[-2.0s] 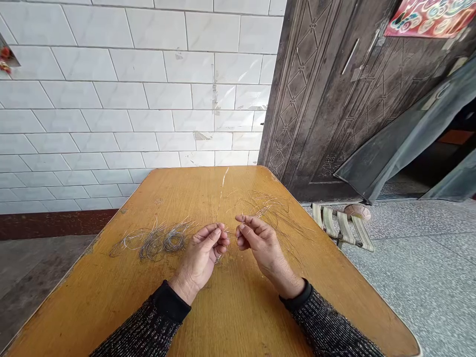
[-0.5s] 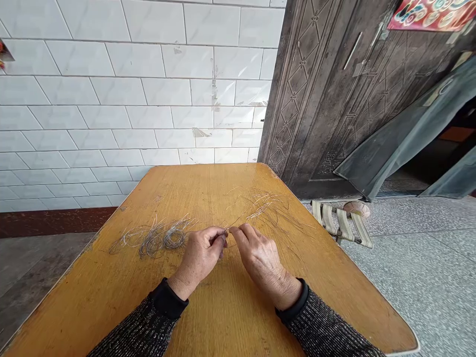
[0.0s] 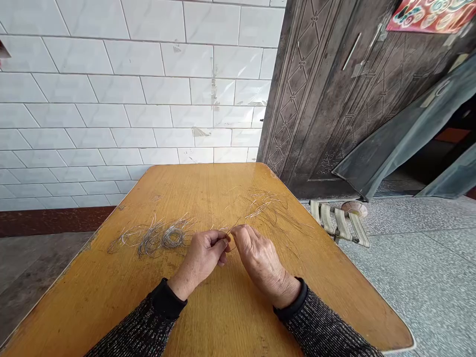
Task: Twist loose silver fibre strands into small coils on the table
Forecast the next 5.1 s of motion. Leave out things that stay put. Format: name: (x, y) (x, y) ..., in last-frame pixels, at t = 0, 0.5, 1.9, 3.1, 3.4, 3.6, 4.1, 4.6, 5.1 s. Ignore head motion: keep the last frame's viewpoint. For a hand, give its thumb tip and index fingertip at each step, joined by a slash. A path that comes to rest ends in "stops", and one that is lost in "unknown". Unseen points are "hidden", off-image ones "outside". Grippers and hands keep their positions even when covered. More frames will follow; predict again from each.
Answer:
left hand: (231, 238)/(230, 252) (232, 237)/(232, 246) (228, 234)/(227, 237) (223, 232)/(222, 231) (223, 232)/(221, 230) (224, 232)/(221, 231) (224, 232)/(223, 231) (230, 238)/(232, 241) (225, 241)/(229, 242)
right hand: (237, 238)/(233, 241) (238, 228)/(237, 229) (234, 227)/(235, 237) (237, 233)/(235, 232) (233, 239)/(235, 234) (234, 236)/(237, 234) (237, 232)/(236, 227) (236, 227)/(238, 231) (238, 228)/(232, 224)

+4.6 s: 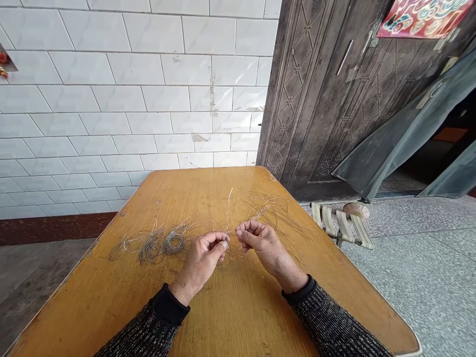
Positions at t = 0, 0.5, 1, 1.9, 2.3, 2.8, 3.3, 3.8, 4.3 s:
left hand: (231, 243)/(233, 246) (226, 245)/(230, 247) (228, 241)/(230, 244) (232, 251)/(235, 251) (235, 245)/(239, 248) (230, 246)/(228, 249) (222, 236)/(218, 240) (220, 234)/(217, 238) (228, 237)/(226, 244)
right hand: (236, 231)/(239, 235) (238, 233)/(233, 229) (236, 232)/(235, 223) (243, 231)/(239, 232) (239, 235)/(236, 237) (245, 228)/(244, 232) (241, 233)/(239, 239) (232, 236)/(237, 241) (235, 231)/(240, 234)

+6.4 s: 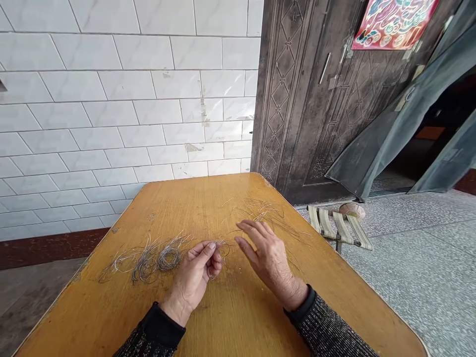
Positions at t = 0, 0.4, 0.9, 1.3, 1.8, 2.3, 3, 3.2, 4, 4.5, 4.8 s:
left hand: (216, 246)/(220, 248) (211, 241)/(214, 242) (212, 241)/(217, 240) (220, 248)/(222, 246) (223, 249)/(223, 245) (222, 248)/(222, 253) (224, 248)/(225, 249) (222, 248)/(226, 254) (224, 254)/(226, 258) (225, 256)/(225, 260) (220, 252)/(219, 255)
right hand: (239, 237)/(235, 226) (229, 241)/(228, 247) (233, 236)/(237, 247) (236, 234)/(228, 241) (236, 235)/(228, 239) (237, 245)/(226, 249) (228, 243)/(224, 246) (228, 242)/(227, 252) (230, 248)/(229, 257) (227, 249)/(227, 259) (228, 247)/(224, 246)

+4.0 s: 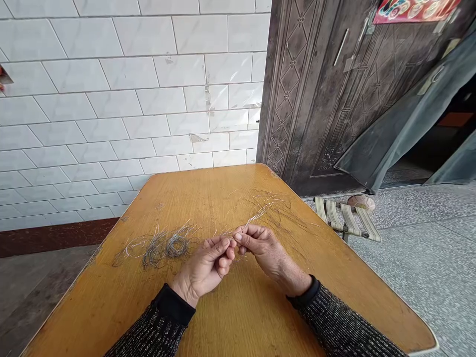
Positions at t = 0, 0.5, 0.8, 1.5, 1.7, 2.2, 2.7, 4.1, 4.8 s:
silver fibre strand: (233, 239) (232, 239) (230, 237) (224, 237) (224, 237) (225, 241) (225, 240) (223, 238) (220, 243)
left hand: (230, 242)/(232, 246) (232, 243)/(231, 248) (227, 240)/(226, 243) (220, 231)/(221, 233) (218, 232)/(219, 237) (220, 242)/(220, 248) (216, 237)/(222, 241) (206, 231)/(208, 235) (200, 224)/(199, 245)
right hand: (236, 236)/(236, 244) (234, 237)/(234, 246) (235, 235)/(231, 234) (230, 245)/(227, 240) (226, 246)/(227, 253) (231, 254)/(232, 261) (234, 245)/(236, 252) (238, 233)/(237, 242) (232, 240)/(233, 250)

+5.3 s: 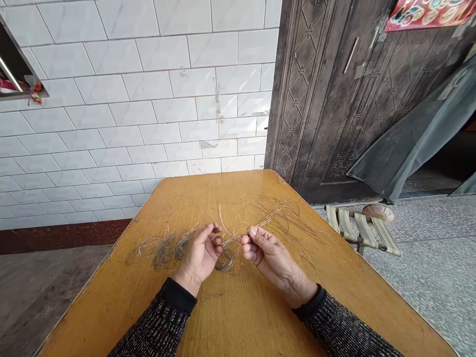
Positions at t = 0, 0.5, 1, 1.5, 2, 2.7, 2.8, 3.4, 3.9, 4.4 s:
silver fibre strand: (230, 238) (234, 234) (238, 238) (236, 240) (232, 239) (232, 241) (231, 242) (231, 244) (232, 246) (224, 256)
left hand: (212, 224)/(213, 225) (231, 237)/(230, 238) (232, 240)/(233, 244) (224, 244)/(227, 239) (216, 232)/(217, 236) (214, 246)/(230, 238) (213, 244)/(229, 236) (218, 247)/(229, 234) (220, 247)/(231, 240) (229, 270)/(230, 256)
right hand: (251, 231)/(250, 237) (251, 227)/(247, 233) (254, 223)/(250, 233) (250, 225)/(252, 236) (249, 231)/(249, 239) (242, 236)/(242, 242) (243, 236)/(242, 241) (244, 235)/(243, 240) (245, 235)/(246, 240) (242, 245)/(241, 250)

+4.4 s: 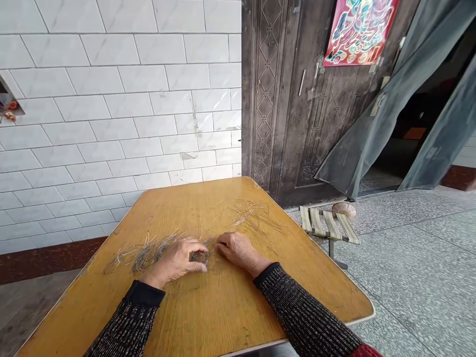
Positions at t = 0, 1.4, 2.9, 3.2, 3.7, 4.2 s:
left hand: (206, 267)/(208, 254) (235, 273)/(235, 277) (235, 273)/(231, 279) stops
right hand: (219, 245)/(219, 250) (264, 219)/(265, 222) (266, 213)/(263, 213) (264, 218)/(260, 219) (265, 214)/(263, 215) (265, 212)/(262, 213)

